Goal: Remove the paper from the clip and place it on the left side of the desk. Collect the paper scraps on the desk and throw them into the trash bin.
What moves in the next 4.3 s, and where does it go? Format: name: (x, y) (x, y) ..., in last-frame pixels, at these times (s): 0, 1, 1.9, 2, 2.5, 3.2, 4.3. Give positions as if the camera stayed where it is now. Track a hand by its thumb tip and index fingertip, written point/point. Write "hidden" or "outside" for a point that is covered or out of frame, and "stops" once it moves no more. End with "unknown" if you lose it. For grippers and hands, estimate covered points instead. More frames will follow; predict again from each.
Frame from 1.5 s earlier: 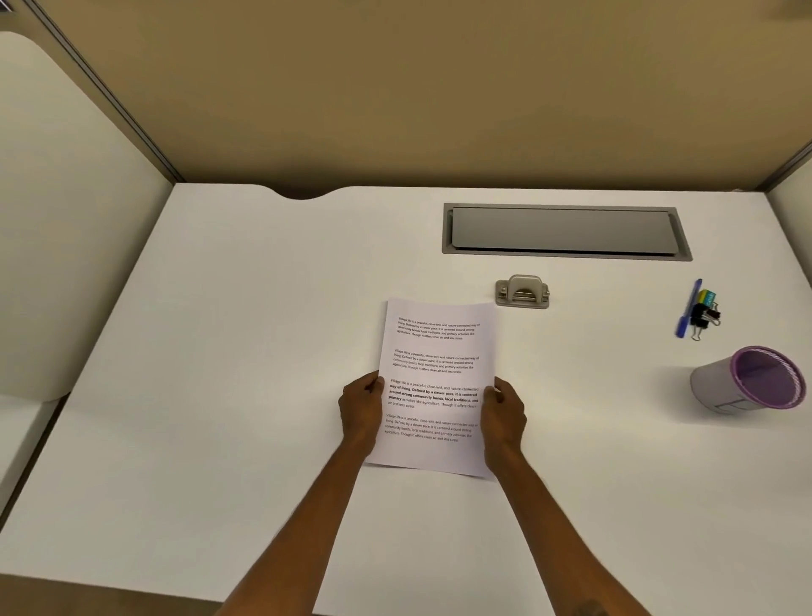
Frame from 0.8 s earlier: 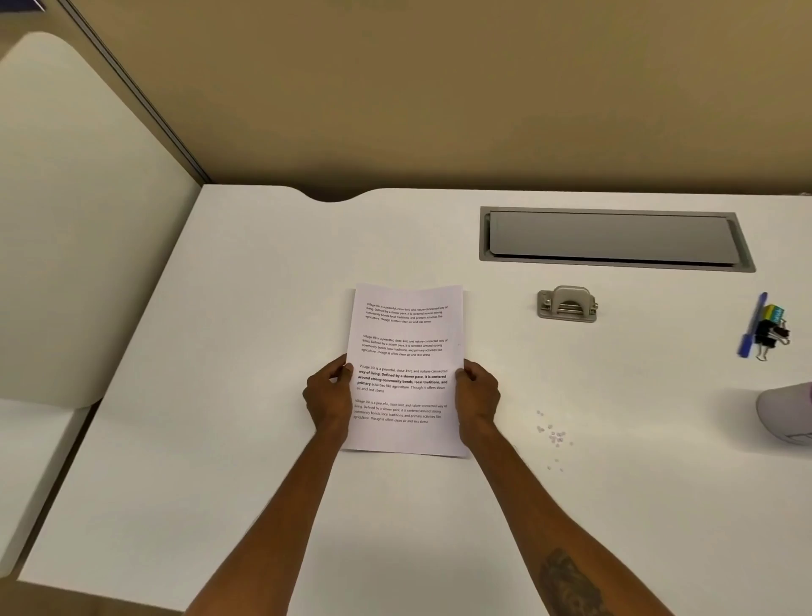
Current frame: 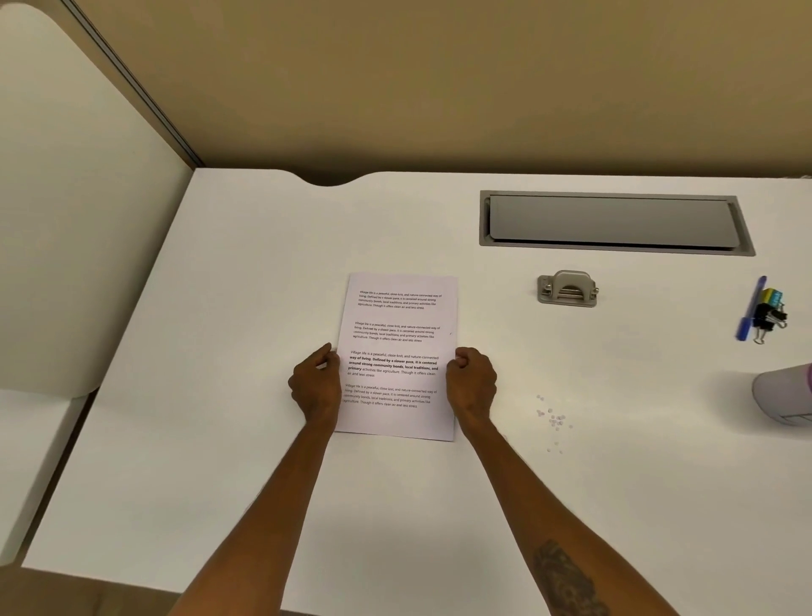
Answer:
left hand: (330, 355)/(327, 348) (476, 415)/(481, 402) (524, 407)/(535, 392) (508, 397)/(519, 378) (529, 411)/(539, 391) (484, 399)/(490, 387) (508, 429)/(515, 414)
right hand: (462, 365)/(458, 354) (500, 455)/(499, 419) (550, 435)/(561, 415) (568, 425)/(575, 408) (576, 425)/(574, 401) (504, 448)/(508, 412) (573, 402)/(567, 385)

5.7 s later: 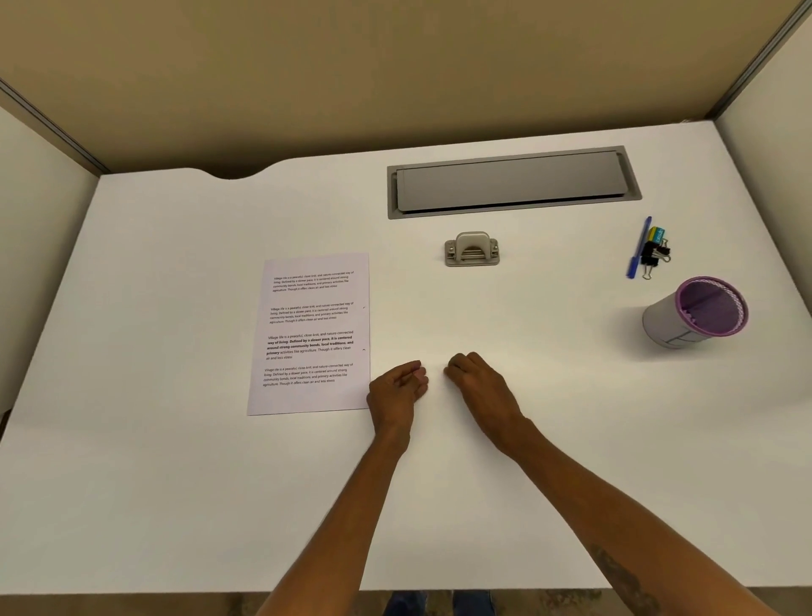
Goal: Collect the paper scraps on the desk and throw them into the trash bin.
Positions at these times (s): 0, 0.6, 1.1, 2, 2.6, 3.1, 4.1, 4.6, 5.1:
small paper scraps: (450, 368) (468, 360) (696, 303) (700, 289) (454, 370) (454, 367) stops
left hand: (424, 376)/(421, 367) (457, 370)/(454, 358) (675, 308)/(668, 293) (618, 320)/(624, 310) (444, 375)/(444, 368) (443, 363)/(450, 367) (446, 364)/(450, 360) (444, 364)/(450, 367) (449, 366)/(456, 368)
right hand: (462, 379)/(454, 378) (476, 369)/(466, 361) (695, 303)/(694, 293) (686, 301)/(678, 290) (469, 374)/(463, 370) (471, 372)/(459, 370) (476, 367)/(466, 372) (474, 369)/(466, 374) (482, 375)/(467, 369)

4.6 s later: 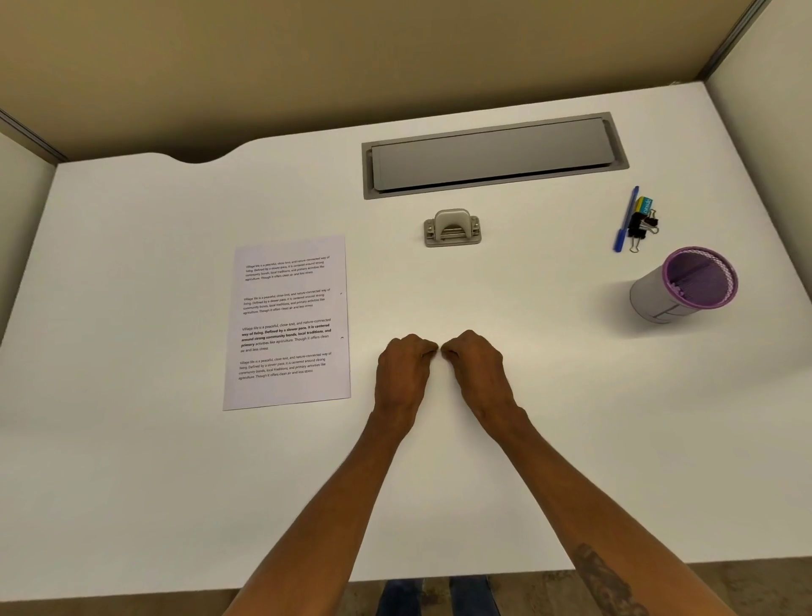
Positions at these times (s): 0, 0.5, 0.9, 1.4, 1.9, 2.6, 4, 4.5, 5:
small paper scraps: (439, 348) (441, 351) (450, 335) (651, 262) (681, 281) (673, 279) hidden hidden hidden
left hand: (425, 349)/(432, 351) (430, 350)/(438, 352) (439, 334)/(444, 333) (669, 255)/(667, 251) (707, 254)/(695, 264) (705, 257)/(696, 252) (396, 351)/(401, 352) (404, 358)/(410, 352) (404, 358)/(410, 351)
right hand: (456, 353)/(449, 358) (465, 359)/(450, 353) (464, 346)/(454, 343) (692, 263)/(694, 258) (752, 266)/(731, 264) (730, 259)/(715, 253) (439, 356)/(428, 359) (437, 350)/(434, 345) (444, 352)/(432, 351)

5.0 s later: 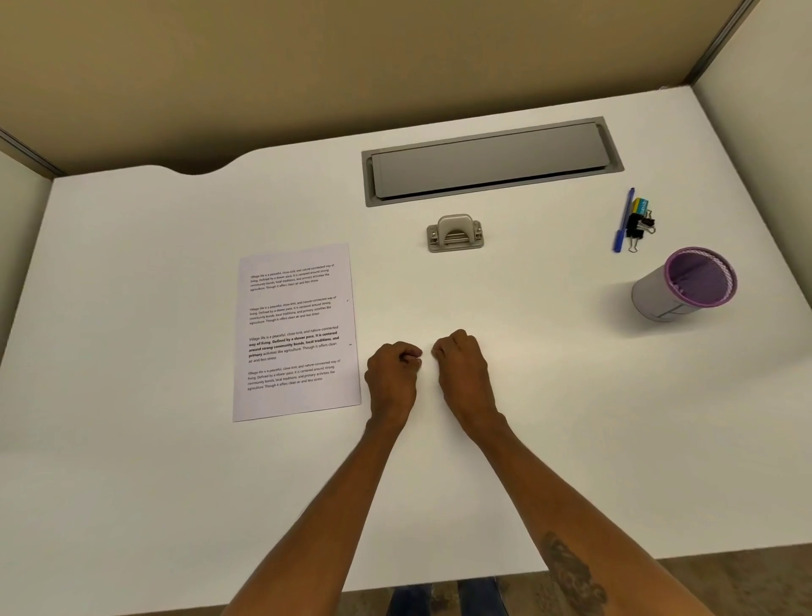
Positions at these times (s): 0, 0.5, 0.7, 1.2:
left hand: (413, 363)/(419, 356) (544, 310)/(550, 306) (657, 277)/(664, 271) (721, 248)/(720, 269)
right hand: (452, 356)/(441, 355) (603, 307)/(593, 297) (733, 259)/(726, 257) (748, 269)/(722, 257)

